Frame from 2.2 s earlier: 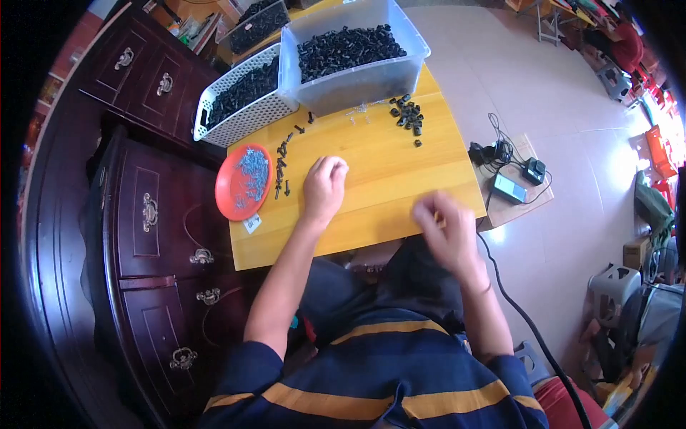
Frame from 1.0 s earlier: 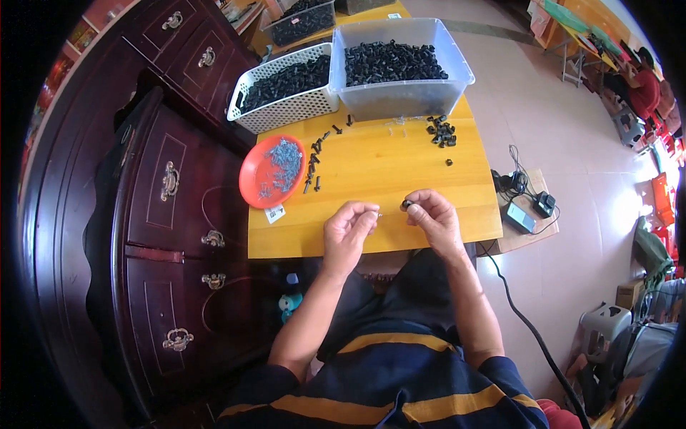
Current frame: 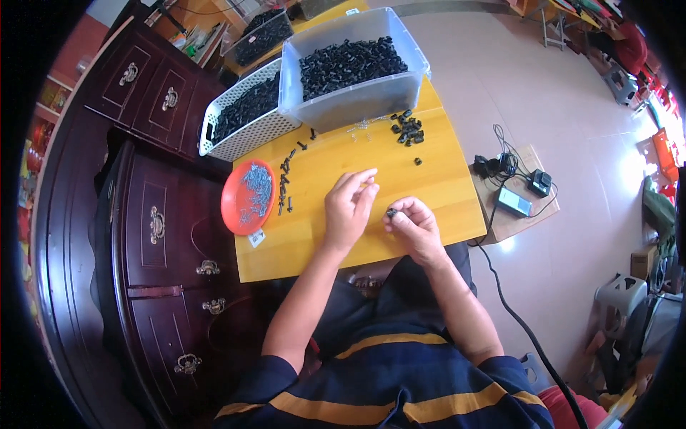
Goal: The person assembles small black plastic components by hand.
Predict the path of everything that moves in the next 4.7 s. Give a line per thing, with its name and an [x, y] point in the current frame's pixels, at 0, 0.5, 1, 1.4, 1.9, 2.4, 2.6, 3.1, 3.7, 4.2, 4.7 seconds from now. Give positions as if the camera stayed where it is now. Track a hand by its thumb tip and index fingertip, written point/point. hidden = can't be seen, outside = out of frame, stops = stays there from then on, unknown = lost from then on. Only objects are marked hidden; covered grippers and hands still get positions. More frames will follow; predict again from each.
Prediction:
small black plastic housing: [391, 213] [405, 212] [378, 215] [365, 219] [365, 222] [361, 223] [359, 223] [349, 221] [330, 220] [316, 218] hidden
small black plastic cap: [418, 161] [386, 183] [352, 206] [352, 220] [355, 223] hidden hidden hidden hidden hidden hidden
left hand: [378, 188]/[375, 173] [417, 171]/[413, 167] [347, 206]/[353, 201] [347, 219]/[351, 214] [352, 222]/[353, 219] [356, 224]/[357, 222] [353, 224]/[354, 221] [348, 228]/[344, 208] [351, 236]/[347, 221] [312, 221]/[320, 207] [308, 156]/[311, 143]
right hand: [395, 215]/[393, 209] [412, 211]/[407, 209] [388, 214]/[383, 210] [370, 223]/[367, 216] [369, 223]/[368, 218] [364, 227]/[364, 222] [362, 225]/[363, 221] [358, 220]/[353, 219] [355, 226]/[354, 231] [406, 169]/[407, 160] [421, 149]/[419, 137]

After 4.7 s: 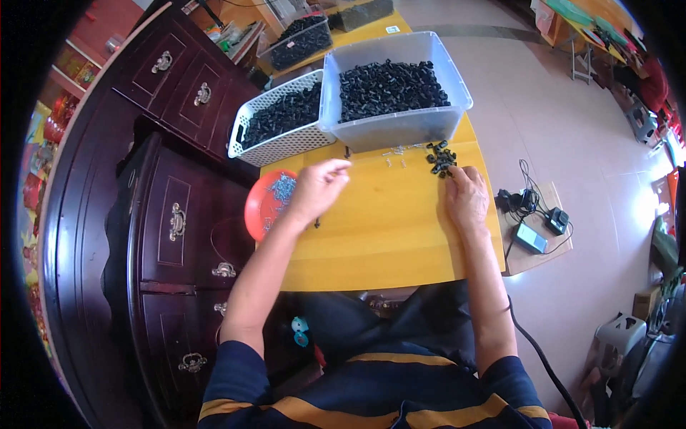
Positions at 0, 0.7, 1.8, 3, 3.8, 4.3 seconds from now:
small black plastic housing: [442, 175] [453, 182] [429, 224] [415, 232] [428, 231] [427, 231]
left hand: [345, 176]/[349, 163] [382, 200]/[380, 199] [413, 228]/[415, 221] [406, 231]/[407, 223] [438, 191]/[442, 176] [428, 200]/[426, 199]
right hand: [454, 183]/[454, 170] [457, 176]/[460, 177] [431, 228]/[429, 221] [419, 235]/[417, 230] [435, 231]/[429, 225] [433, 231]/[427, 226]

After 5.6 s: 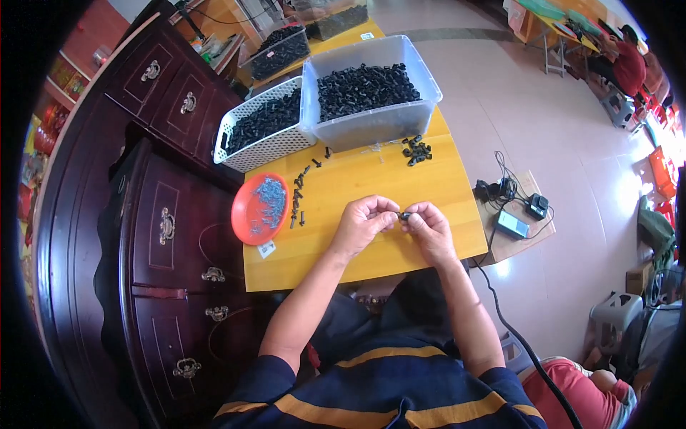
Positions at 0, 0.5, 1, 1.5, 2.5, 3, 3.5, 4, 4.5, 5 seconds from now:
small black plastic housing: [405, 217] [402, 219] [399, 218] [405, 212] [354, 233] hidden hidden hidden hidden hidden
small black plastic housing: hidden hidden hidden hidden hidden [415, 165] [416, 163] [417, 161] [402, 188] [400, 221]
left hand: [393, 214]/[396, 210] [394, 217]/[397, 215] [393, 219]/[394, 216] [397, 224]/[400, 197] [356, 246]/[356, 230] [260, 164]/[255, 141] [353, 189]/[357, 175] [374, 172]/[371, 170] [370, 213]/[371, 210] [389, 222]/[390, 220]
right hand: [412, 216]/[410, 212] [407, 219]/[407, 215] [400, 220]/[401, 219] [410, 215]/[404, 210] [408, 187]/[409, 178] [421, 172]/[418, 161] [403, 181]/[408, 182] [419, 161]/[423, 161] [404, 192]/[401, 186] [406, 222]/[399, 217]

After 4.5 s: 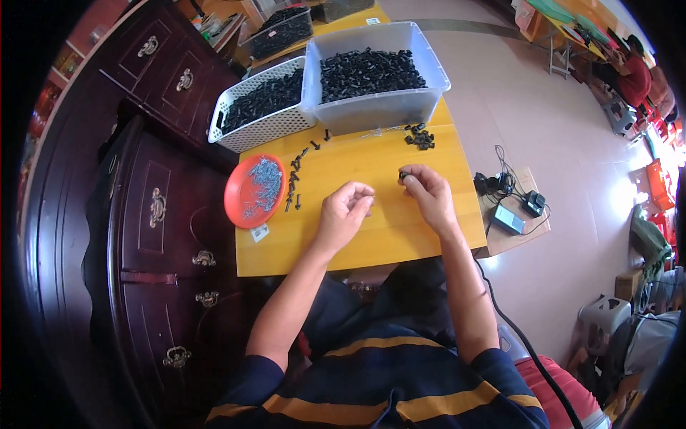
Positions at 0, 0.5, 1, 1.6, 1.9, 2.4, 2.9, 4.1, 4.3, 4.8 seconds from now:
small black plastic housing: [403, 175] [401, 208] [404, 220] [409, 225] [406, 223] [410, 215] [414, 207] stops
left hand: [369, 199]/[371, 196] [390, 209]/[391, 206] [404, 218]/[402, 215] [428, 156]/[431, 144] [421, 161]/[423, 154] [383, 171]/[387, 171] [402, 299]/[405, 306] outside/[512, 428] outside/[504, 423] [432, 301]/[443, 290]
right hand: [406, 179]/[403, 172] [408, 210]/[400, 204] [408, 221]/[398, 217] [416, 225]/[406, 222] [414, 225]/[403, 220] [416, 217]/[407, 214] [421, 210]/[414, 206] [428, 210]/[423, 207] [423, 211]/[416, 209] [425, 212]/[417, 209]

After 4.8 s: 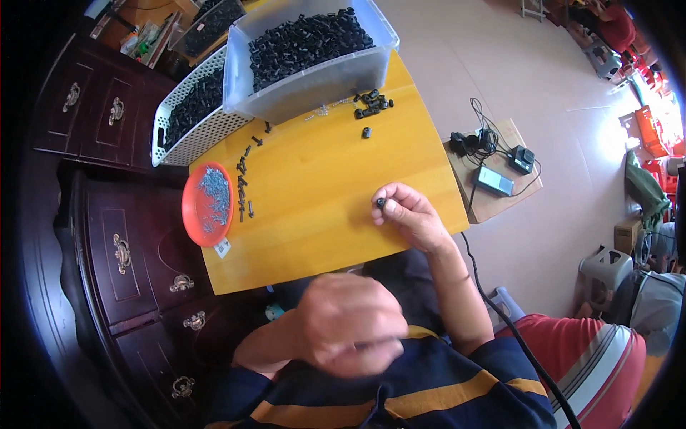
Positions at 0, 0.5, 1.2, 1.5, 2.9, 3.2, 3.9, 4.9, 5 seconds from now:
small black plastic housing: [381, 203] [358, 170] [361, 157] [361, 158] [343, 190] [335, 213] [298, 222] hidden hidden
small black plastic cap: hidden [320, 173] [336, 151] [346, 157] hidden hidden hidden hidden hidden
small black plastic housing: [367, 133] [367, 133] [367, 133] [367, 133] [367, 133] [367, 133] [367, 133] [383, 151] [382, 155]
left hand: [393, 339]/[402, 331] [318, 175]/[316, 167] [334, 153]/[334, 147] [343, 158]/[342, 150] [338, 197]/[338, 183] [334, 226]/[331, 199] [299, 235]/[301, 219] [311, 124]/[307, 115] [313, 121]/[309, 117]
right hand: [388, 205]/[378, 202] [364, 172]/[355, 170] [367, 157]/[362, 153] [366, 159]/[365, 156] [349, 193]/[344, 190] [348, 211]/[338, 208] [364, 180]/[368, 172] [381, 159]/[384, 146] [384, 165]/[385, 151]

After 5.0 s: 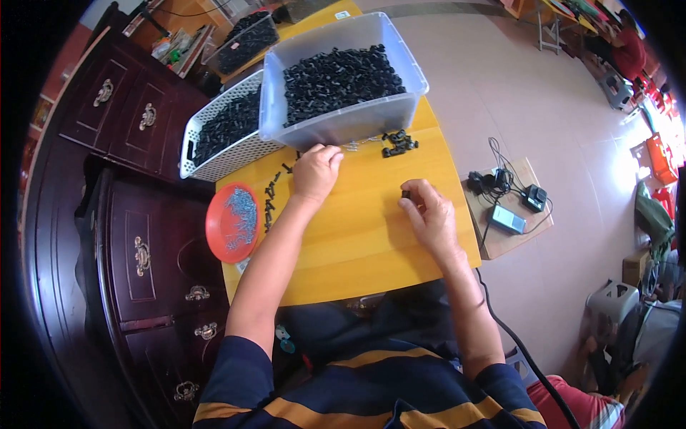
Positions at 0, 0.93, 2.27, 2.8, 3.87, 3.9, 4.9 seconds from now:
small black plastic housing: [405, 194] [395, 233] [402, 243] [390, 242] [363, 263] [363, 263] [352, 258]
small black plastic cap: hidden hidden hidden [353, 244] [359, 262] [359, 262] hidden
left hand: [341, 155]/[338, 150] [381, 233]/[384, 228] [410, 157]/[409, 154] [351, 247]/[355, 237] [357, 264]/[355, 261] [357, 264]/[355, 262] [358, 267]/[351, 239]
right hand: [406, 203]/[408, 190] [399, 234]/[396, 226] [405, 244]/[398, 238] [396, 242]/[393, 237] [371, 263]/[372, 258] [370, 264]/[371, 259] [364, 250]/[355, 249]

